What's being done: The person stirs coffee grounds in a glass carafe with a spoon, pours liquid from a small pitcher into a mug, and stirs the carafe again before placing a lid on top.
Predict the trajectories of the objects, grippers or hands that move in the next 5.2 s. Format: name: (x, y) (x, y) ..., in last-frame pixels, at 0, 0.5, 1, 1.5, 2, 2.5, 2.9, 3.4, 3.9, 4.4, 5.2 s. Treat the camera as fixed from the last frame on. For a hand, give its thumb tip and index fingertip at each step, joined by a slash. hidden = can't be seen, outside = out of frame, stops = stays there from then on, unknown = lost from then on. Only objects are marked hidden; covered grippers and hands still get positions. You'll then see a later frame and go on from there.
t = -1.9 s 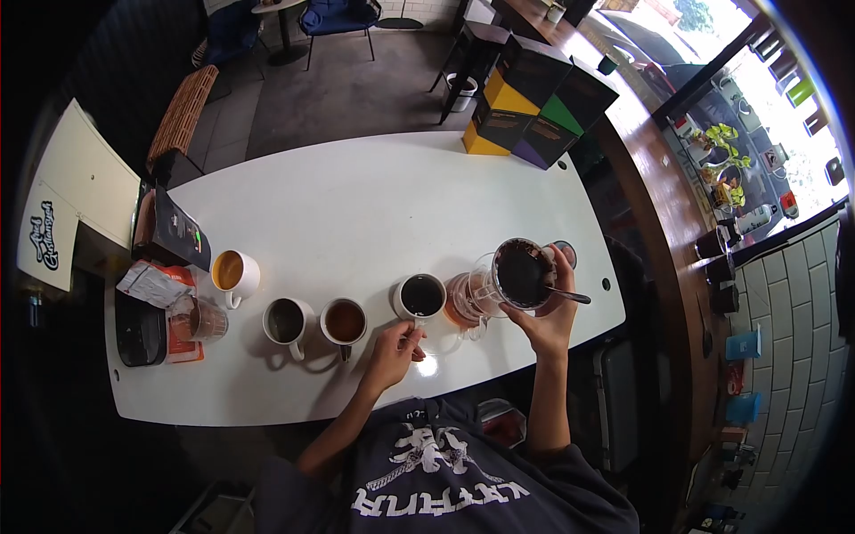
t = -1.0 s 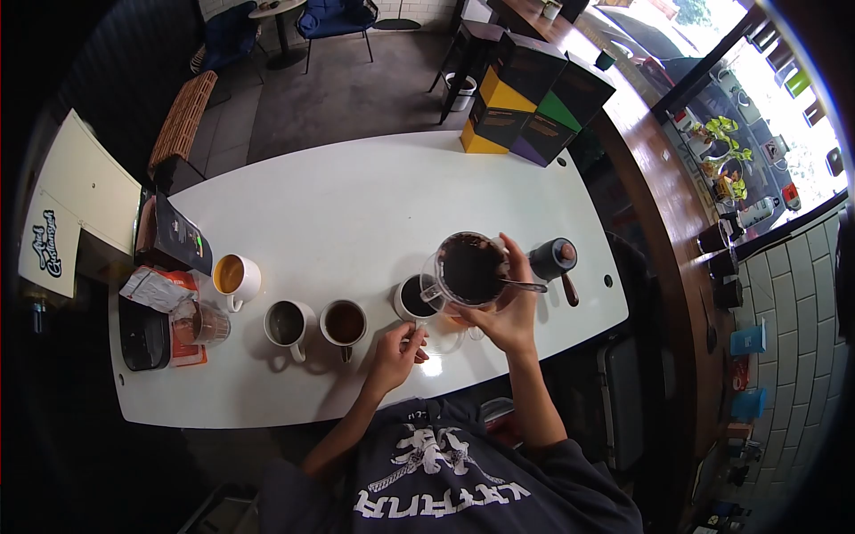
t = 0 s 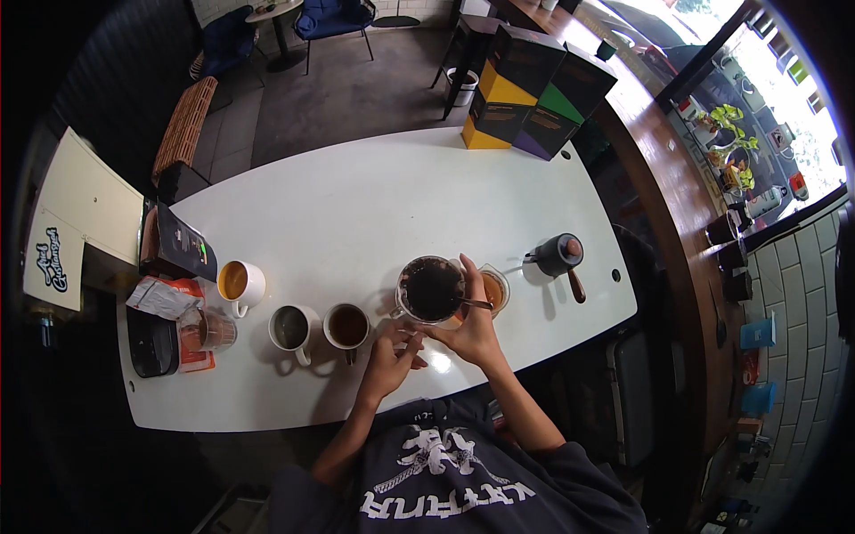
small glass pitcher: (489, 291) (489, 291) (489, 291) (484, 288) (492, 267) (487, 231) (460, 214) (419, 208) (404, 210) (411, 203) (404, 198)
white ceramic mug: (291, 328) (291, 328) (291, 328) (291, 328) (292, 326) (301, 272) (356, 239) (378, 236) stops
left hand: (421, 337)/(414, 333) (427, 363)/(413, 370) (353, 375)/(346, 379) (337, 360)/(333, 371) (309, 355)/(308, 354) (302, 300)/(311, 303) (333, 255)/(339, 268) (352, 251)/(357, 262) stops
right hand: (421, 325)/(465, 257) (501, 319)/(502, 320) (488, 316)/(477, 324) (511, 299)/(506, 316) (529, 274)/(527, 294) (527, 232)/(530, 254) (495, 208)/(501, 227) (444, 191)/(460, 204) (421, 196)/(438, 201) (428, 193)/(442, 192) (420, 185)/(437, 181)

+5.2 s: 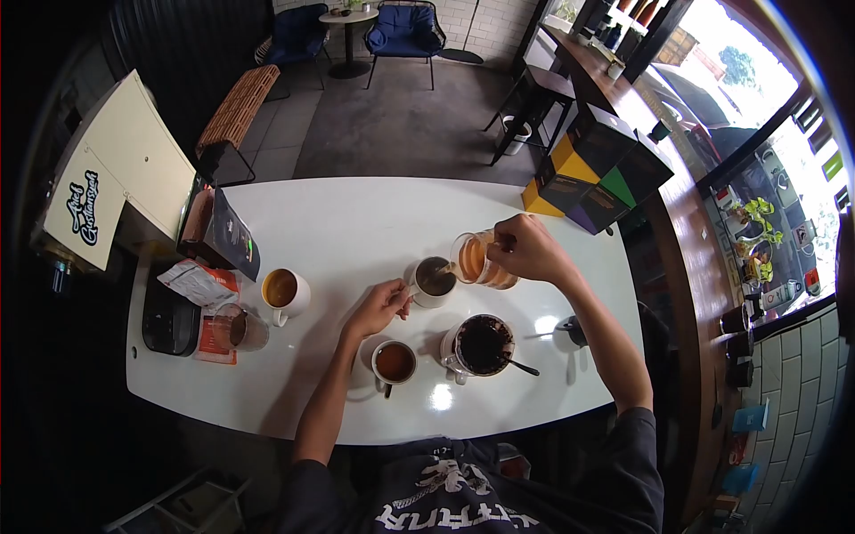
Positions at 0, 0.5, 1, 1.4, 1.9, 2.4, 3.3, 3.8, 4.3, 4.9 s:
small glass pitcher: (485, 260) (484, 261) (486, 257) (488, 255) (490, 251) (473, 255) (457, 261) (460, 260) (458, 267) (517, 277)
white ceramic mug: (433, 279) (433, 279) (434, 280) (433, 280) (433, 279) (432, 279) (433, 278) (430, 280) (426, 283) (399, 291)
left hand: (409, 292)/(407, 301) (409, 292)/(407, 302) (408, 292)/(407, 303) (408, 292)/(407, 303) (408, 292)/(407, 303) (409, 291)/(407, 303) (408, 291)/(407, 302) (407, 294)/(405, 304) (402, 296)/(402, 308) (374, 303)/(378, 317)
right hand: (496, 248)/(511, 248) (492, 252)/(507, 250) (494, 249)/(502, 246) (492, 246)/(504, 243) (493, 241)/(509, 238) (476, 248)/(487, 241) (459, 261)/(472, 258) (455, 264)/(468, 263) (460, 269)/(470, 265) (537, 271)/(538, 285)

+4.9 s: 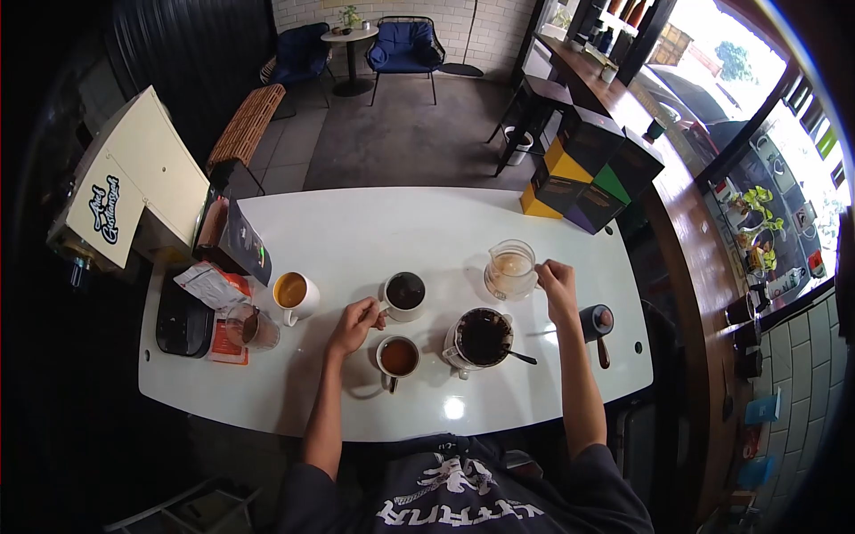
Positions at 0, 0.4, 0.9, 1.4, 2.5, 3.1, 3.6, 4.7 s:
glass coffee dripper with grounds: (482, 338) (482, 338) (482, 338) (482, 338) (528, 313) (543, 309) stops
metal spoon: (521, 356) (521, 356) (521, 356) (521, 356) (569, 342) (574, 336) (574, 334) (574, 319)
small glass pitcher: (510, 270) (524, 316) (519, 327) (520, 334) stops
white ceramic mug: (403, 294) (376, 308) (360, 315) stops
left hand: (379, 303)/(383, 317) (349, 323)/(355, 335) (327, 335)/(331, 332) (385, 349)/(386, 336) (459, 385)/(451, 364) (470, 389)/(468, 372) (475, 388)/(475, 375) (466, 382)/(465, 367)
right hand: (534, 268)/(536, 282) (548, 322)/(546, 341) (538, 341)/(531, 353) (496, 370)/(523, 315) (506, 345)/(555, 286) (523, 330)/(569, 289) (529, 337)/(578, 294) (582, 321)/(574, 317)

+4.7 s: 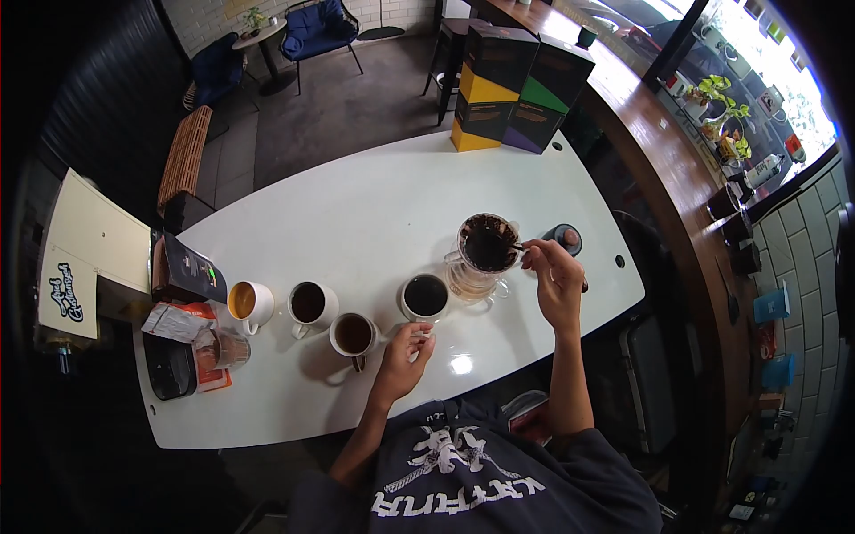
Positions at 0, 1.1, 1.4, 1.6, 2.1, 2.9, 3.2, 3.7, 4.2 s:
left hand: (432, 342)/(429, 326) (431, 341)/(427, 324) (428, 341)/(425, 324) (428, 341)/(425, 324) (428, 341)/(424, 325) (432, 342)/(422, 323) (432, 326)/(415, 308) (445, 276)/(430, 252) (453, 263)/(448, 256)

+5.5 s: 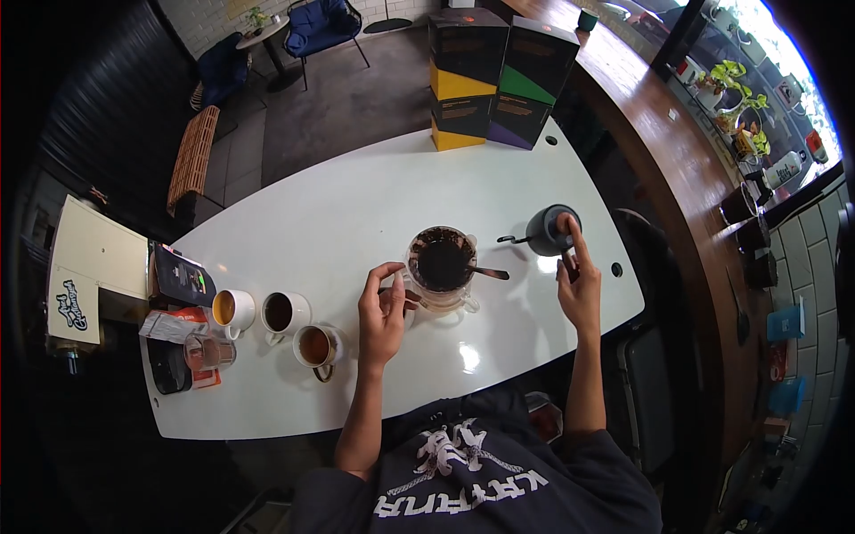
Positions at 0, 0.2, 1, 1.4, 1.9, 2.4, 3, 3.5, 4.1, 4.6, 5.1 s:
black gooseneck kettle: (552, 231) (557, 202) (536, 190) (547, 187) (543, 181) (535, 169) (530, 162) (519, 161) (501, 185) (531, 202) (529, 175)
right hand: (563, 265)/(574, 217) (577, 243)/(580, 189) (564, 233)/(540, 182) (575, 235)/(550, 180) (572, 229)/(546, 175) (564, 220)/(538, 165) (559, 216)/(532, 159) (550, 215)/(521, 159) (541, 235)/(502, 184) (569, 249)/(526, 203) (562, 225)/(523, 176)

